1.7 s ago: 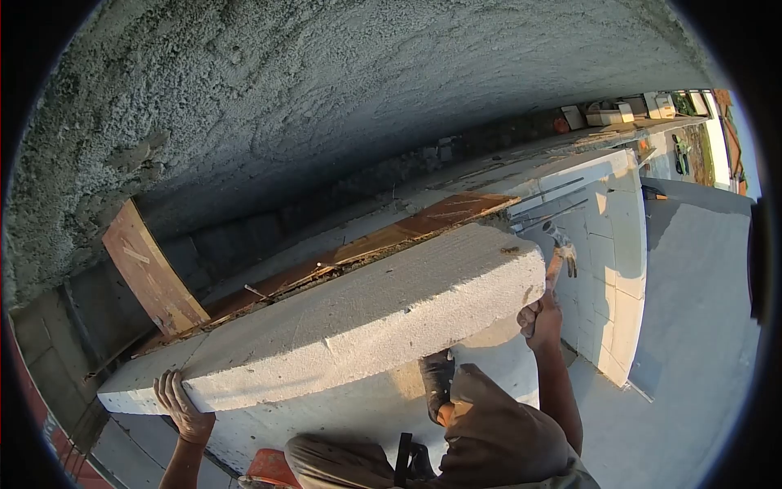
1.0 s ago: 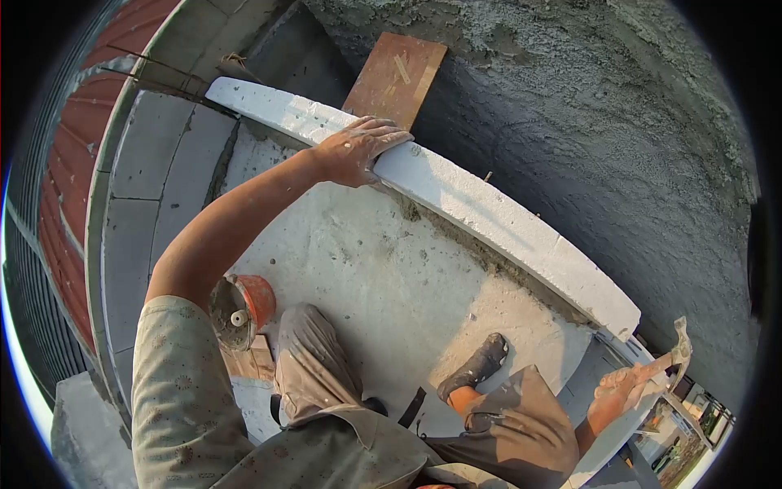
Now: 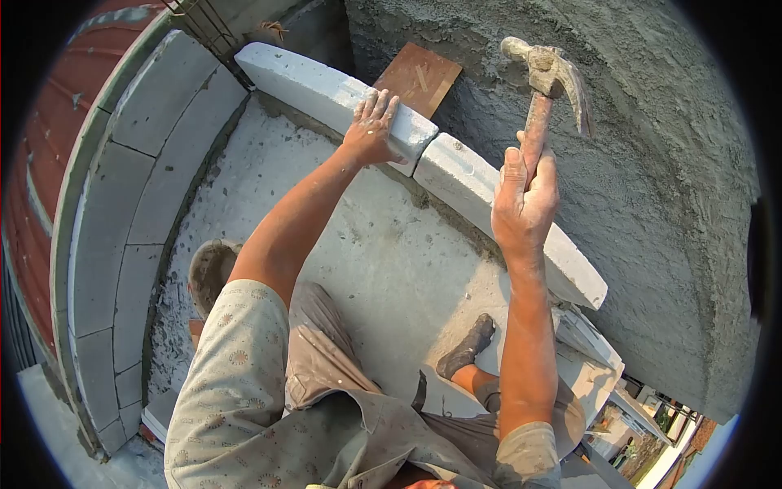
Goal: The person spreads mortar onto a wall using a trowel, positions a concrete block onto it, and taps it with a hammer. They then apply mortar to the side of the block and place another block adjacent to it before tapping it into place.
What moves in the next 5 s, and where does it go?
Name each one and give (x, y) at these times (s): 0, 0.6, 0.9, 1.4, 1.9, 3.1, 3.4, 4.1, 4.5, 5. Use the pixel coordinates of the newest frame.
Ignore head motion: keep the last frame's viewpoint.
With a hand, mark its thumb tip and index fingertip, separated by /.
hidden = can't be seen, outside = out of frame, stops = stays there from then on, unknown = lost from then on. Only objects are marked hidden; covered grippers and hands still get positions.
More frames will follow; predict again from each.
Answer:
claw hammer: (538, 116) (640, 209) (651, 364) (608, 347) (671, 272) (588, 289) (544, 242) (455, 262) (404, 284) (408, 293)
wooden-handled trowel: (244, 291) (244, 291) (244, 291) (244, 291) (244, 291) (244, 291) (244, 291) (244, 291) (244, 291) (211, 300)
left hand: (399, 158)/(396, 96) (420, 171)/(420, 104) (449, 185)/(471, 140) (449, 185)/(469, 141) (447, 183)/(464, 135) (450, 180)/(467, 134) (446, 180)/(462, 135) (394, 235)/(378, 196) (296, 338)/(282, 317) (282, 333)/(279, 319)
right hand: (510, 155)/(515, 151) (643, 237)/(641, 225) (647, 361)/(651, 354) (604, 337)/(604, 332) (658, 301)/(678, 284) (580, 304)/(600, 298) (542, 267)/(566, 248) (452, 296)/(466, 277) (391, 305)/(396, 281) (207, 307)/(212, 292)

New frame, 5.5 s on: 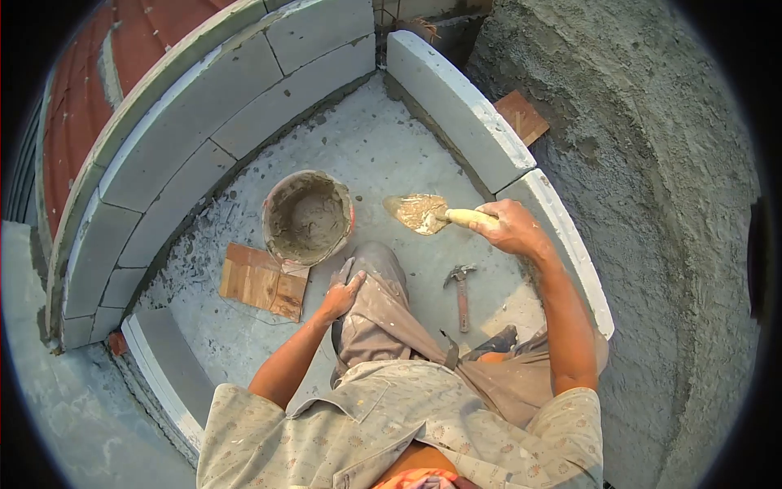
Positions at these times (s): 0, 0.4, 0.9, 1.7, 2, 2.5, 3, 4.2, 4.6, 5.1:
wooden-handled trowel: (440, 215) (575, 256) (527, 314) (549, 374) (572, 371) (562, 365) (556, 367) (557, 357) (550, 371) (552, 335)
left hand: (364, 274)/(352, 259) (396, 271)/(373, 251) (404, 268)/(385, 241) stops
right hand: (479, 227)/(477, 215) (593, 303)/(597, 286) (534, 359)/(543, 354) (534, 382)/(532, 385) (562, 376)/(559, 379) (557, 367)/(552, 371) (547, 369)/(544, 369) (553, 361)/(550, 362) (542, 386)/(539, 387) (551, 356)/(557, 354)

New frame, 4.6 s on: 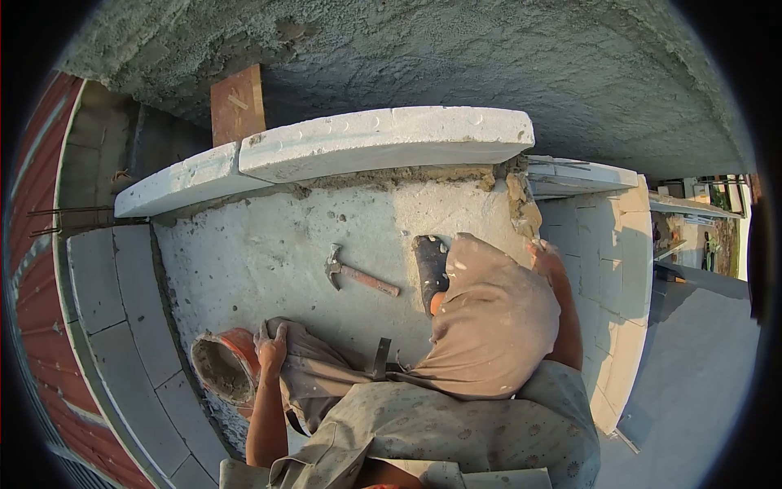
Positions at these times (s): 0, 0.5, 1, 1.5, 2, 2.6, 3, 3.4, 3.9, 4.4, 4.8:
wooden-handled trowel: (525, 215) (478, 190) (474, 177) (495, 180) (429, 174) (319, 183) (284, 197) (242, 202) (194, 214) (157, 222) (165, 222)
left hand: (284, 325)/(262, 321) (282, 324)/(260, 319) (284, 324)/(261, 319) (283, 324)/(262, 319) (282, 322)/(262, 320) (277, 329)/(260, 327) (269, 327)/(257, 326) (267, 315)/(251, 314) unknown
right hand: (529, 245)/(530, 247) (498, 217)/(502, 205) (491, 195)/(488, 185) (519, 198)/(515, 189) (446, 192)/(448, 177) (338, 199)/(345, 191) (308, 209)/(313, 201) (259, 218)/(267, 207) (210, 228)/(217, 216) (172, 232)/(179, 226) (178, 228)/(182, 220)

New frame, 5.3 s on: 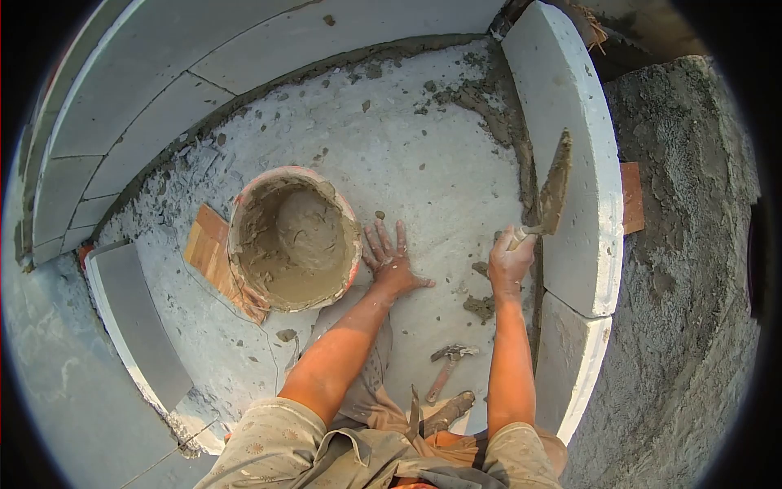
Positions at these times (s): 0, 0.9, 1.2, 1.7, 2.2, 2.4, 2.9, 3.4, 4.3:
wooden-handled trowel: (550, 202) (480, 141) (491, 232) (529, 195) (544, 263) (524, 279) (522, 363) (494, 454) (498, 397)
right hand: (503, 228)/(509, 234) (478, 150)/(465, 156) (488, 253)/(473, 254) (522, 224)/(528, 219) (529, 289)/(538, 284) (516, 305)/(524, 300) (511, 383)/(519, 377) (474, 464)/(474, 466) (473, 413)/(481, 413)

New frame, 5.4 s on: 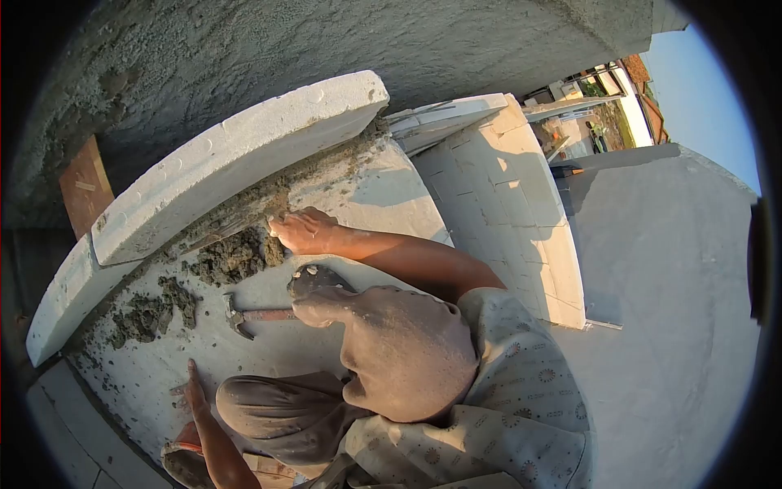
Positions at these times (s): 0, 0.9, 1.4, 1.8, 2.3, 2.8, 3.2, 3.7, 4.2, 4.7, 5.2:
wooden-handled trowel: (238, 232) (399, 257) (68, 116) (85, 386) (89, 395) (165, 316) (313, 224) (181, 320) (223, 290) (137, 392) (154, 338)
orange bucket with wire handle: hidden hidden hidden (457, 488) (433, 449) outside (155, 424) (154, 397) (152, 413) (153, 407) (110, 424)
left hand: (190, 363)/(195, 373) (226, 388)/(224, 382) (260, 468)/(257, 456) outside (458, 448)/(454, 441) outside (165, 448)/(148, 434) (150, 414)/(135, 402) (154, 437)/(142, 426) (159, 434)/(146, 424) (119, 441)/(101, 433)
right hand: (282, 237)/(280, 226) (405, 294)/(408, 292) (128, 227)/(142, 205) (116, 384)/(123, 375) (117, 396)/(123, 382) (202, 311)/(209, 295) (338, 246)/(345, 241) (201, 342)/(201, 330) (240, 306)/(247, 299) (157, 377)/(149, 366) (164, 350)/(172, 348)

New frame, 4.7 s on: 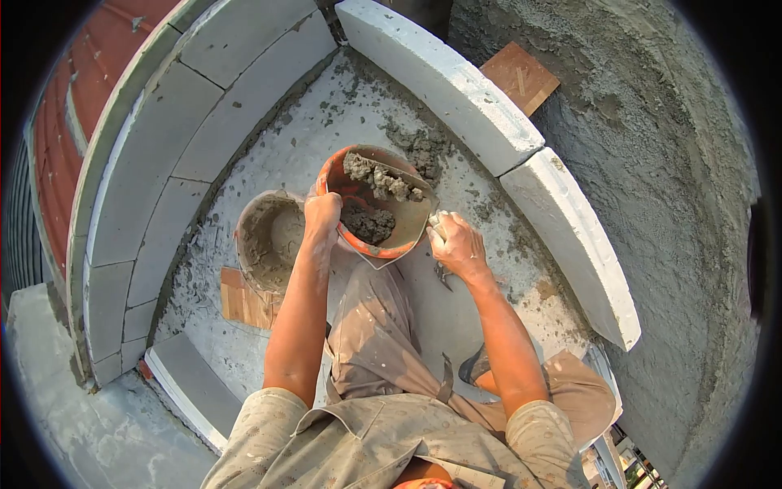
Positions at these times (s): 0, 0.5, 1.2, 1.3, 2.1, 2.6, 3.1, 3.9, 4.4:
wooden-handled trowel: (403, 192) (422, 189) (463, 186) (427, 144) (393, 107) (435, 165) (448, 126) (198, 151) (164, 266)
orange bucket with wire handle: (375, 203) (336, 136) (292, 145) (292, 146) (290, 145) (302, 141) (298, 132) (219, 380) (239, 383)
left hand: (336, 204)/(334, 181) (302, 141)/(303, 111) (257, 160)/(256, 142) (258, 163)/(257, 146) (255, 166)/(254, 157) (259, 154)/(260, 140) (265, 152)/(253, 124) (233, 399)/(230, 399) (248, 408)/(246, 412)
right hand: (436, 226)/(445, 217) (414, 202)/(415, 209) (466, 195)/(467, 204) (429, 154)/(431, 163) (392, 113)/(396, 124) (436, 192)/(441, 194) (464, 192)/(472, 184) (261, 192)/(271, 180) (177, 263)/(175, 253)

